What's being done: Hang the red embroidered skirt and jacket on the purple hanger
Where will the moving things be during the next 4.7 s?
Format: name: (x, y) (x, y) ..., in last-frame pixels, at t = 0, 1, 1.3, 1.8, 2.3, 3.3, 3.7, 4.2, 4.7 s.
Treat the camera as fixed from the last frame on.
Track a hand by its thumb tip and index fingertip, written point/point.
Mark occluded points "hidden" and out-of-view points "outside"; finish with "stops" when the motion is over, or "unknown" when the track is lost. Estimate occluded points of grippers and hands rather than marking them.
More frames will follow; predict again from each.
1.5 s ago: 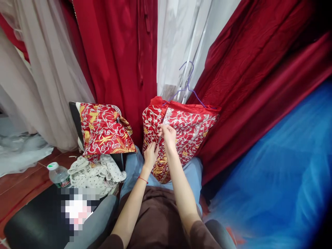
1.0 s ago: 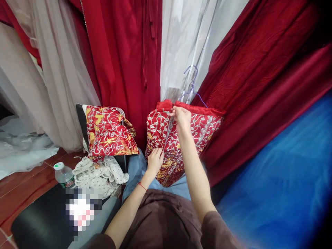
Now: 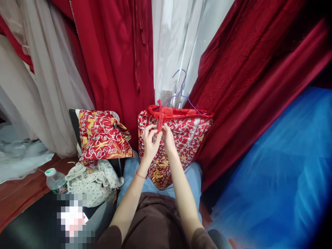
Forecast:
left hand: (160, 131)/(161, 131) (143, 143)/(146, 143) (160, 133)/(159, 134) (152, 134)/(149, 134) (153, 141)/(150, 140) (152, 141)/(153, 138) (132, 117)/(135, 118) (156, 113)/(155, 116) (158, 110)/(157, 112)
right hand: (163, 123)/(158, 128) (162, 140)/(164, 140) (159, 142)/(158, 143) (169, 158)/(171, 165) (153, 129)/(151, 129) (156, 138)/(157, 132) (197, 120)/(195, 116) (156, 120)/(158, 117) (161, 110)/(161, 112)

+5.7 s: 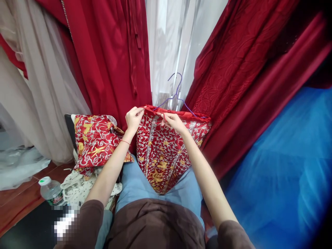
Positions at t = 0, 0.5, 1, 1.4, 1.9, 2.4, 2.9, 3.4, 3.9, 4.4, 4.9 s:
left hand: (144, 111)/(146, 111) (160, 124)/(158, 122) (148, 112)/(147, 115) (145, 114)/(145, 115) (142, 119)/(144, 120) (143, 114)/(145, 112) (149, 107)/(150, 110) (151, 106)/(151, 109) (154, 115)/(151, 113) (149, 116)/(149, 118) (147, 112)/(148, 107)
right hand: (160, 116)/(157, 120) (156, 119)/(153, 119) (161, 116)/(159, 116) (166, 117)/(165, 118) (170, 117)/(168, 118) (169, 117)/(167, 117) (159, 107)/(159, 110) (155, 111)/(153, 112) (158, 117)/(158, 119) (167, 117)/(166, 118) (197, 123)/(199, 117)

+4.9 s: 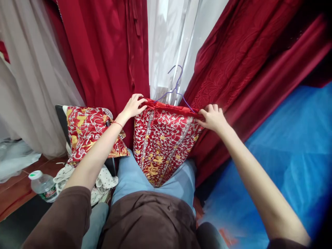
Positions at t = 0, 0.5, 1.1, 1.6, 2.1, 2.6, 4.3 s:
red embroidered skirt: (164, 140) (165, 139) (162, 139) (164, 141) (164, 141) (164, 142) (174, 136)
red embroidered jacket: (89, 130) (89, 130) (89, 130) (89, 130) (89, 130) (89, 130) (40, 133)
left hand: (146, 107)/(146, 102) (141, 98)/(141, 99) (136, 95)/(135, 96) (141, 96)/(140, 97) (143, 99)/(144, 98) (146, 105)/(145, 105) (79, 220)/(97, 213)
right hand: (196, 119)/(197, 113) (203, 106)/(201, 107) (194, 105)/(201, 107) (197, 104)/(198, 106) (198, 105)/(197, 106) (190, 111)/(194, 108) (83, 150)/(82, 147)

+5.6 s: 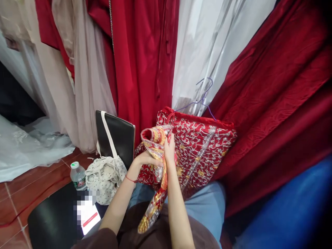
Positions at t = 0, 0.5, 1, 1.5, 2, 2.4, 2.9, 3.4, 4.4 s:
red embroidered skirt: (195, 149) (195, 149) (195, 149) (195, 149) (195, 149) (195, 149) (192, 155) (190, 153) hidden
red embroidered jacket: (155, 159) (160, 164) (163, 176) (165, 174) (156, 141) (153, 141) (148, 139) (144, 128) (147, 118)
left hand: (165, 159)/(168, 151) (161, 144)/(157, 145) (177, 159)/(173, 157) (165, 153)/(166, 154) (142, 105)/(141, 106) (140, 108)/(139, 110) (136, 107)/(135, 108) (135, 90)/(134, 91) (151, 82)/(149, 84)
right hand: (165, 134)/(165, 129) (181, 150)/(181, 151) (177, 152)/(181, 148) (182, 152)/(185, 150) (163, 138)/(172, 129) (174, 132)/(178, 126) (162, 112)/(168, 111) (170, 118)/(179, 125) unknown

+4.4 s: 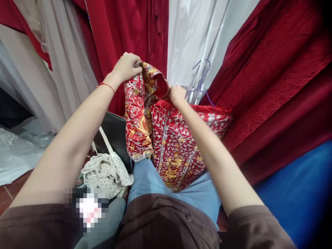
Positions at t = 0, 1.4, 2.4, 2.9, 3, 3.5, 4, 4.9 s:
red embroidered jacket: (140, 111) (139, 132) (143, 123) (152, 138) (152, 137) (157, 126) (155, 127) (153, 119)
purple hanger: (199, 89) (199, 89) (199, 89) (199, 89) (208, 85) (201, 88) (201, 88) (199, 84)
left hand: (140, 70)/(138, 71) (161, 96)/(154, 98) (162, 106)/(160, 107) (183, 105)/(175, 104) (184, 104)/(174, 104) (195, 94)/(190, 94) (184, 92)/(184, 96) (215, 97)/(215, 95)

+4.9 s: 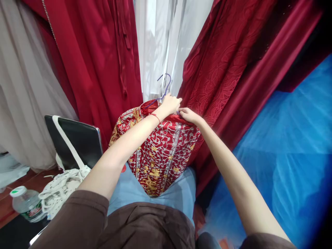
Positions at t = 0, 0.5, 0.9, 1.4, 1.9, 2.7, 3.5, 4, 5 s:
red embroidered jacket: (127, 127) (130, 123) (133, 123) (133, 123) (133, 126) (132, 127) (134, 128) (151, 133) (162, 137)
left hand: (178, 105)/(179, 104) (176, 110)/(172, 106) (176, 103)/(172, 105) (176, 114)/(171, 105) (176, 107)/(172, 108) (177, 105)/(173, 108) (178, 104)/(173, 107) (176, 113)/(174, 112) (170, 113)/(173, 113)
right hand: (179, 115)/(176, 117) (174, 116)/(183, 105) (176, 114)/(180, 107) (183, 114)/(181, 111) (182, 113)/(185, 110) (177, 114)/(178, 110) (182, 117)/(187, 113) (192, 150)/(191, 141) (162, 154)/(159, 151)

